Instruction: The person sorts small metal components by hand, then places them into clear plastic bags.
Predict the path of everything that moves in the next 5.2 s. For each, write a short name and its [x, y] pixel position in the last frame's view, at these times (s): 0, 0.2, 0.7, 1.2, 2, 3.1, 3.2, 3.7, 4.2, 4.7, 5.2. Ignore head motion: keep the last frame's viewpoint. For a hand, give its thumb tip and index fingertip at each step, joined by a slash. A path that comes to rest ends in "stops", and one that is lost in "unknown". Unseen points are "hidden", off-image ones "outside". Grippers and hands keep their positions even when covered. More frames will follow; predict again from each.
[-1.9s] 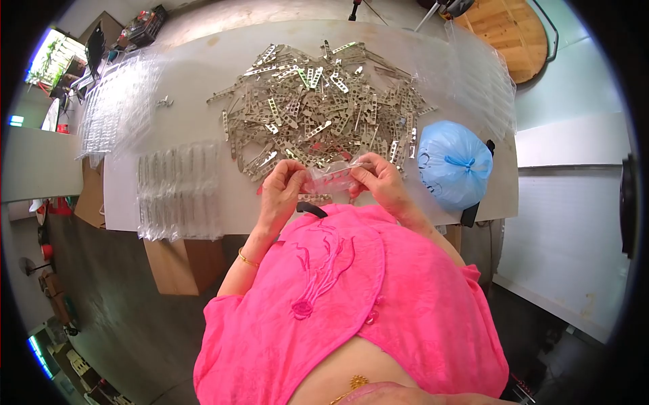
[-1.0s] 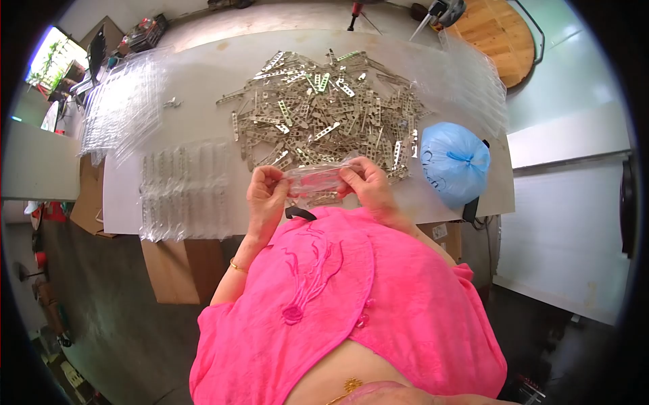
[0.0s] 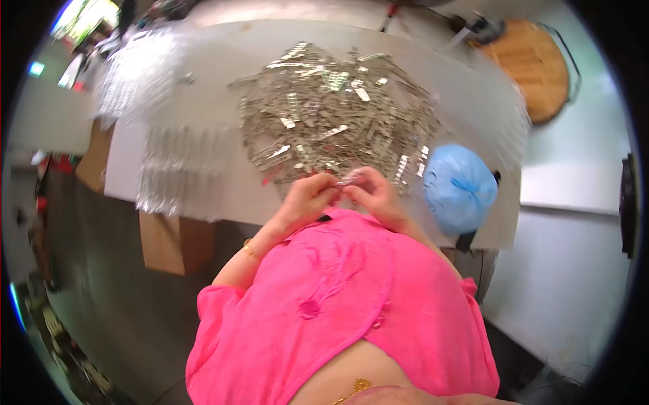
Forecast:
small clear plastic bag with metal strips: [347, 180] [349, 188] [287, 178] [170, 196] [182, 186] [186, 193] stops
left hand: [337, 192]/[340, 190] [339, 195]/[339, 190] [275, 184]/[273, 184] [174, 197]/[174, 197] [189, 192]/[187, 189] outside outside [155, 380]/[167, 360] [177, 359]/[165, 380] [207, 393]/[189, 399] [265, 193]/[264, 207]
right hand: [351, 188]/[350, 180] [352, 190]/[352, 185] [335, 191]/[334, 175] [312, 198]/[314, 186] [316, 202]/[316, 195] [343, 200]/[341, 192] [341, 201]/[340, 193] [316, 207]/[317, 200] [305, 214]/[305, 206] [332, 207]/[329, 199] [406, 192]/[402, 184]

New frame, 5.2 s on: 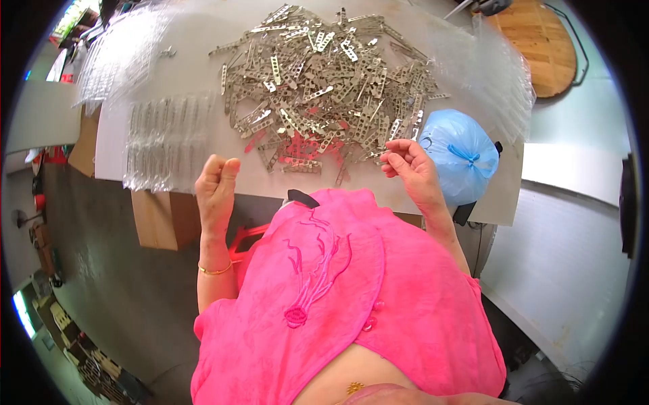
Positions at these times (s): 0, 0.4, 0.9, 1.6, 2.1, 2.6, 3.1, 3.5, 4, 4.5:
perforated metal strip: hidden hidden hidden [258, 148] [263, 131] [302, 137] [308, 144] [289, 136] [268, 127] [267, 125]
left hand: [232, 161]/[234, 176] [262, 180]/[258, 181] [268, 161]/[262, 165] [264, 150]/[261, 156] [259, 128]/[260, 133] [297, 127]/[293, 133] [300, 131]/[298, 137] [281, 127]/[282, 123] [263, 124]/[263, 121] [265, 127]/[262, 124]
right hand: [393, 156]/[389, 147] [380, 157]/[374, 150] [362, 156]/[360, 148] [319, 152]/[318, 144] [325, 152]/[325, 144] [328, 162]/[324, 143] [321, 168]/[314, 149] [306, 153]/[302, 143] [278, 147]/[278, 144] [273, 155]/[279, 141]

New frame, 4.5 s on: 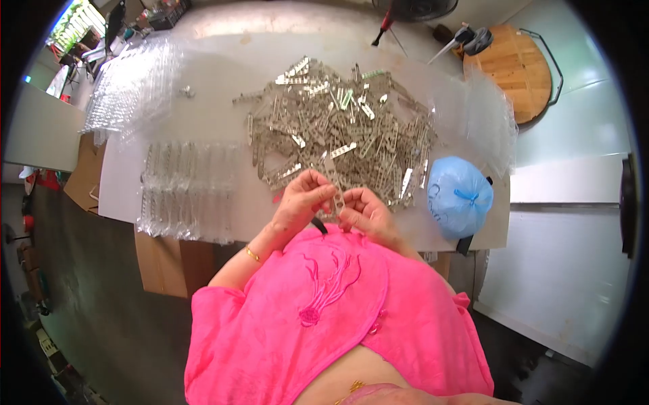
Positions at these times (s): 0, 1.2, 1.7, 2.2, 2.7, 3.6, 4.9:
perforated metal strip: [335, 185] [356, 206] [347, 201] [336, 194] [338, 194] [358, 206] [371, 199]
left hand: [332, 187]/[327, 184] [337, 204]/[338, 208] [317, 200]/[324, 204] [306, 186]/[312, 189] [310, 183]/[322, 180] [330, 196]/[337, 190] [305, 210]/[298, 204]
right hand: [346, 213]/[345, 200] [386, 215]/[384, 200] [374, 211]/[375, 194] [359, 204]/[362, 191] [360, 220]/[356, 211] [383, 225]/[381, 215] [365, 202]/[361, 201]

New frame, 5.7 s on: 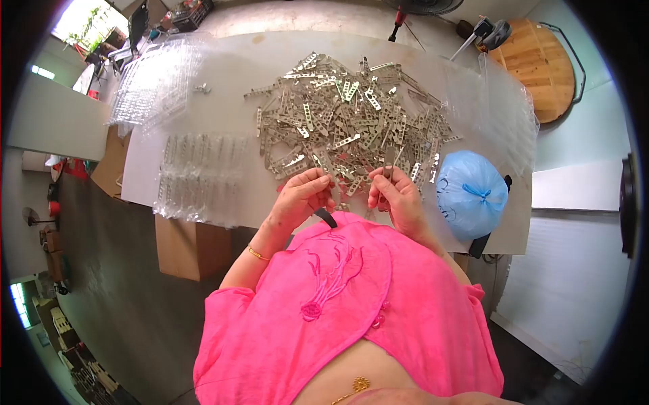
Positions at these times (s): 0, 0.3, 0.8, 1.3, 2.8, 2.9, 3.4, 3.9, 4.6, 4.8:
perforated metal strip: [391, 176] [386, 189] [376, 186] [361, 169] [409, 176] [404, 175] [367, 183] [354, 182] [337, 181] [344, 182]
perforated metal strip: [324, 174] [350, 188] [344, 188] [327, 190] [365, 187] [363, 183] [338, 184] [304, 180] [314, 184] [322, 184]
left hand: [325, 175]/[329, 181] [345, 192]/[351, 197] [340, 192]/[346, 199] [323, 194]/[321, 203] [332, 181]/[338, 183] [330, 183]/[337, 186] [313, 175]/[323, 175] [305, 172]/[310, 174] [308, 171]/[313, 173] [317, 176]/[324, 176]
right hand: [380, 179]/[374, 177] [378, 187]/[373, 185] [365, 186]/[362, 177] [353, 171]/[349, 154] [393, 191]/[398, 183] [397, 186]/[398, 182] [353, 201]/[362, 194] [306, 215]/[302, 206] [340, 177]/[339, 179] [346, 180]/[346, 184]

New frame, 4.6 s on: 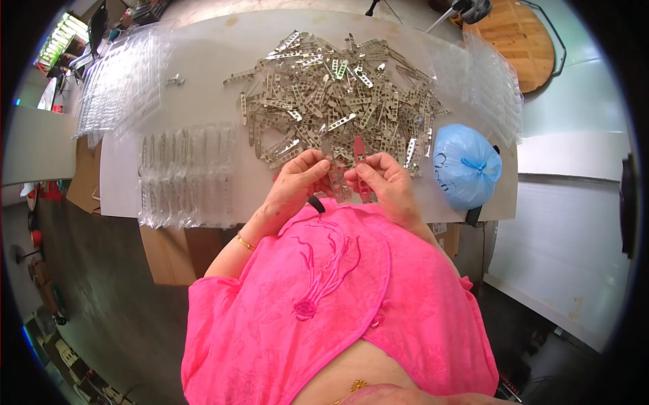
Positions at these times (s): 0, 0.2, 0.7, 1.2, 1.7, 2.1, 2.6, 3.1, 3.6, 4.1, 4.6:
perforated metal strip: [361, 169] [368, 170] [384, 182] [385, 180] [364, 178] [351, 181] [358, 184] [381, 194] [392, 203] [380, 193] [313, 186]
perforated metal strip: [335, 174] [344, 174] [373, 182] [375, 181] [354, 179] [340, 181] [347, 184] [375, 196] [384, 205] [366, 195] [301, 192]
left hand: [327, 160]/[332, 162] [338, 166]/[344, 165] [367, 170]/[372, 170] [368, 170]/[372, 169] [349, 169]/[353, 166] [336, 169]/[339, 167] [342, 169]/[345, 168] [371, 182]/[373, 180] [376, 195]/[379, 191] [367, 193]/[368, 188] [300, 193]/[297, 172]
right hand: [364, 165]/[361, 167] [371, 167]/[370, 171] [385, 175]/[382, 177] [384, 173]/[383, 174] [365, 171]/[364, 173] [351, 173]/[351, 174] [360, 175]/[360, 177] [383, 183]/[378, 181] [394, 192]/[391, 188] [382, 199]/[382, 200] [322, 189]/[324, 191]

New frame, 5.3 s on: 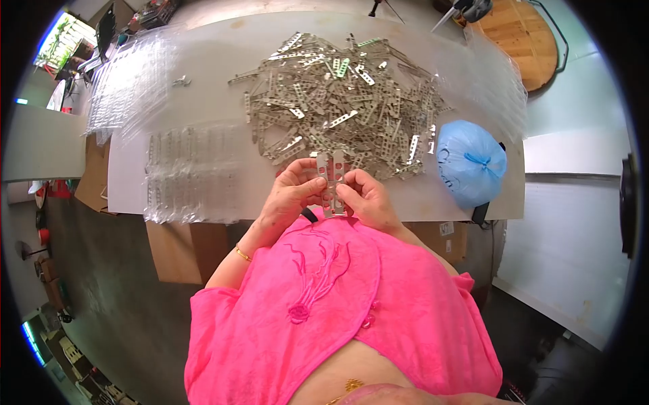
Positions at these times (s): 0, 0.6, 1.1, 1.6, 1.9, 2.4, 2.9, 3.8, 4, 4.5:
perforated metal strip: [339, 182] [415, 186] [393, 178] [317, 181] [322, 184] [397, 179] [413, 184] [328, 173] [336, 175] [401, 181]
perforated metal strip: [324, 183] [403, 190] [382, 179] [307, 180] [312, 183] [388, 180] [404, 186] [318, 173] [325, 175] [392, 182]
left hand: [323, 178]/[322, 164] [401, 184]/[395, 175] [377, 172]/[375, 170] [305, 174]/[307, 175] [310, 174]/[312, 176] [385, 172]/[384, 173] [399, 178]/[397, 178] [317, 162]/[318, 165] [323, 164]/[324, 167] [388, 173]/[387, 174]
right hand: [342, 187]/[342, 188] [418, 191]/[416, 191] [397, 181]/[395, 182] [320, 187]/[320, 190] [324, 188]/[324, 189] [400, 186]/[400, 187] [416, 188]/[415, 190] [330, 180]/[331, 182] [338, 182]/[338, 183] [403, 184]/[405, 187]

